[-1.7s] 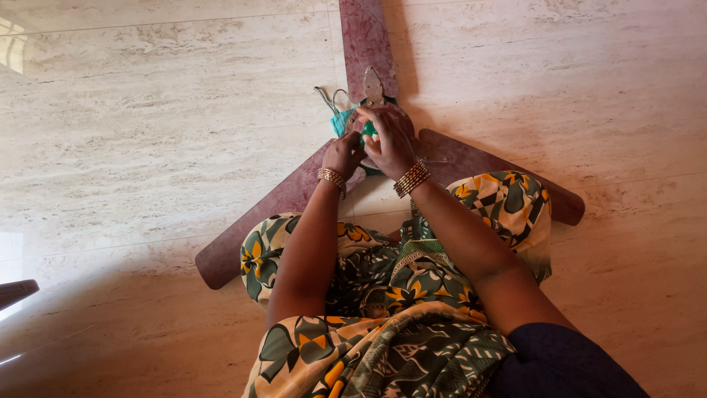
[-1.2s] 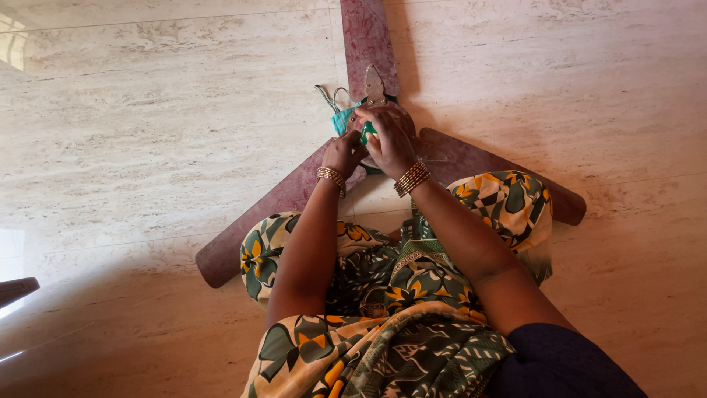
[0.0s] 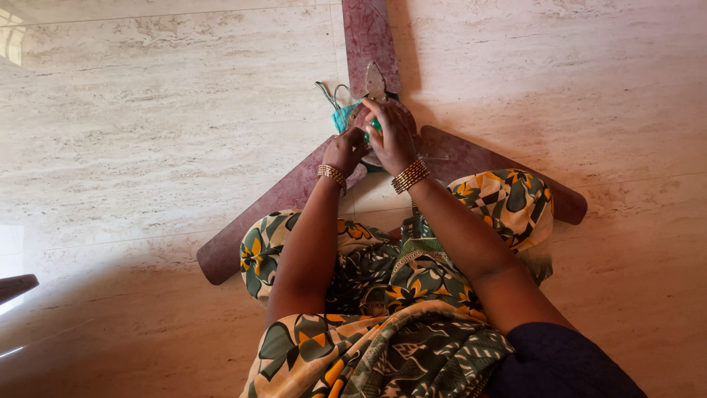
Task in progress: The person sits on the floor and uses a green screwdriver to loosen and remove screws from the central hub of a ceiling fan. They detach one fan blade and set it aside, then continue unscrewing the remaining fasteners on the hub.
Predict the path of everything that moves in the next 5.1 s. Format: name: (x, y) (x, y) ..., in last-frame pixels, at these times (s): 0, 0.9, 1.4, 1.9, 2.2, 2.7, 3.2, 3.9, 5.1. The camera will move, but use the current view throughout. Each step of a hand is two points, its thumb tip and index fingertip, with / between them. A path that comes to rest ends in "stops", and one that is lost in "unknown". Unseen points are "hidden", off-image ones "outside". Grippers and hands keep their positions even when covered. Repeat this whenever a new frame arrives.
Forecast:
green screwdriver: (372, 128) (367, 131) (357, 125) (360, 130) (360, 130) (361, 129) (360, 128) (364, 126) (312, 126)
left hand: (368, 147)/(361, 140) (364, 146)/(363, 135) (359, 141)/(357, 132) (357, 143)/(359, 134) (359, 143)/(360, 134) (357, 143)/(360, 131) (357, 144)/(359, 133) (359, 145)/(357, 137) (331, 149)/(309, 146)
right hand: (369, 126)/(365, 98) (360, 136)/(361, 101) (361, 137)/(359, 107) (359, 137)/(356, 118) (360, 137)/(358, 117) (360, 137)/(358, 117) (358, 137)/(355, 116) (360, 132)/(356, 112) (359, 150)/(362, 147)

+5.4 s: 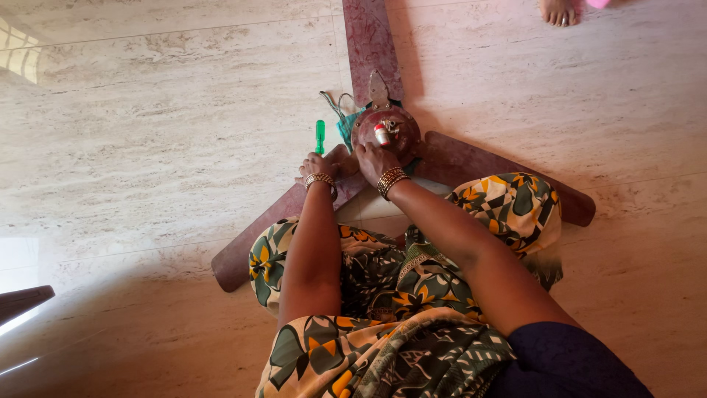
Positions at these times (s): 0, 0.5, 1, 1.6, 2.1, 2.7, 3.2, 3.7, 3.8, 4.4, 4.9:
left hand: (339, 165)/(314, 158) (335, 163)/(313, 155) (328, 159)/(312, 155) stops
right hand: (363, 155)/(364, 151) (361, 155)/(355, 145) (356, 147)/(359, 144) (350, 151)/(352, 145) (349, 149)/(352, 146) (347, 152)/(347, 145) (346, 140)/(356, 133) (348, 147)/(352, 141) (346, 149)/(348, 142) (344, 145)/(350, 140) (347, 153)/(347, 150)

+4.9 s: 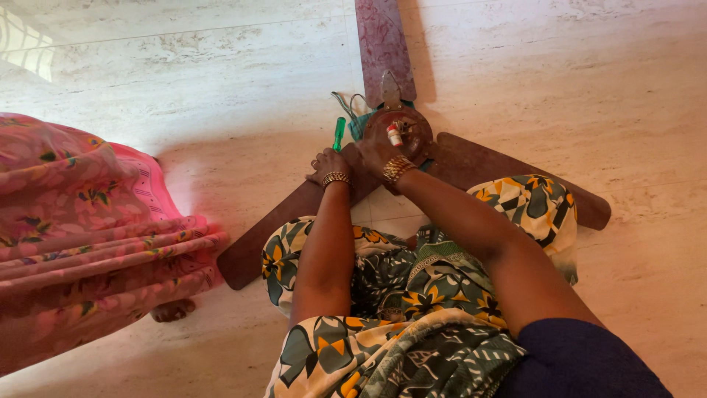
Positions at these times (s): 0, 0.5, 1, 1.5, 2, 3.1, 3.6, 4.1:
green screwdriver: (338, 137) (337, 137) (336, 137) (337, 139) (336, 140) (334, 135) (335, 138) (315, 126)
maroon fan blade: (292, 208) (292, 208) (292, 208) (292, 208) (292, 208) (297, 208) (291, 218) (352, 179)
left hand: (341, 158)/(330, 154) (344, 159)/(329, 153) (348, 160)/(327, 154) (348, 161)/(328, 155) (344, 160)/(330, 157) (345, 155)/(331, 155) (346, 158)/(332, 158) (329, 140)/(316, 148)
right hand: (363, 154)/(363, 151) (402, 195)/(400, 193) (393, 193)/(392, 192) (391, 195)/(389, 190) (401, 186)/(398, 185) (373, 171)/(382, 173) (367, 185)/(362, 180) (431, 154)/(427, 147)

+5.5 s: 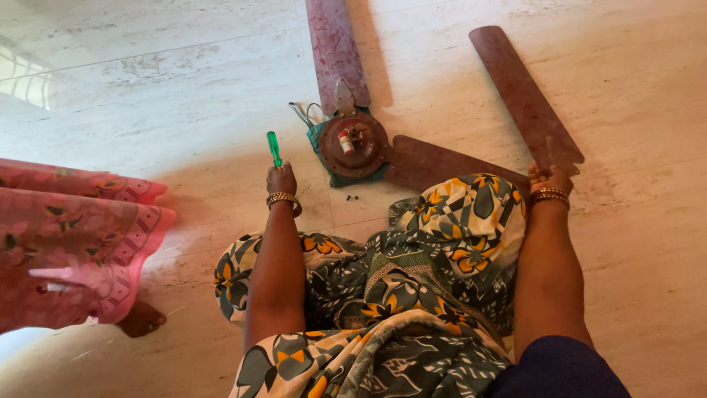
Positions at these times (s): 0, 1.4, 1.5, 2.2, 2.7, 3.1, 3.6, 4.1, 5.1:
green screwdriver: (275, 153) (277, 152) (277, 152) (304, 149) (315, 147) (318, 145) (326, 122) (383, 147) (388, 155)
maroon fan blade: (527, 102) (516, 92) (507, 113) stops
left hand: (287, 161)/(280, 170) (289, 162)/(280, 170) (289, 162)/(280, 170) (309, 160)/(306, 169) (322, 164)/(323, 166) (324, 159)/(328, 161) (325, 142)/(325, 140) (378, 164)/(376, 150) (367, 154)/(363, 145)
right hand: (556, 159)/(550, 155) (520, 152)/(540, 138) (518, 159)/(534, 149) (408, 150)/(419, 131) (372, 178)/(384, 134) (375, 180)/(382, 137) (377, 147)/(388, 121) (381, 153)/(377, 132) (395, 157)/(390, 151)

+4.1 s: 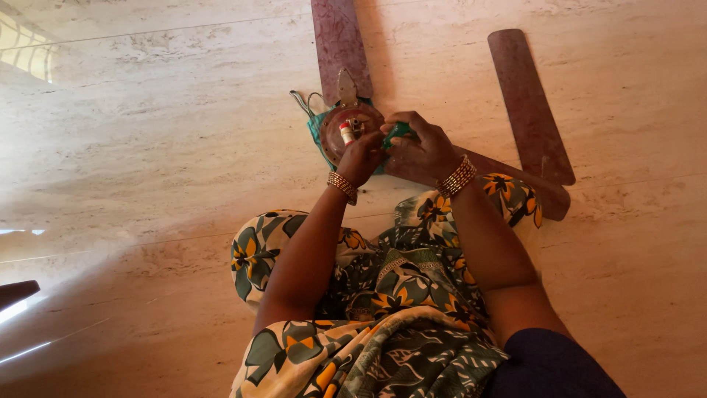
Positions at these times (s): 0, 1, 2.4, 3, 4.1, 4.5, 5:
left hand: (386, 152)/(385, 138) (375, 142)/(372, 133) (376, 142)/(372, 131) (377, 142)/(374, 132) (386, 151)/(384, 135) (389, 153)/(385, 139) (387, 151)/(390, 132)
right hand: (393, 141)/(390, 118) (405, 146)/(400, 140) (407, 149)/(400, 140) (392, 144)/(389, 125) (396, 145)/(387, 129) (384, 146)/(387, 130) (394, 143)/(394, 126)

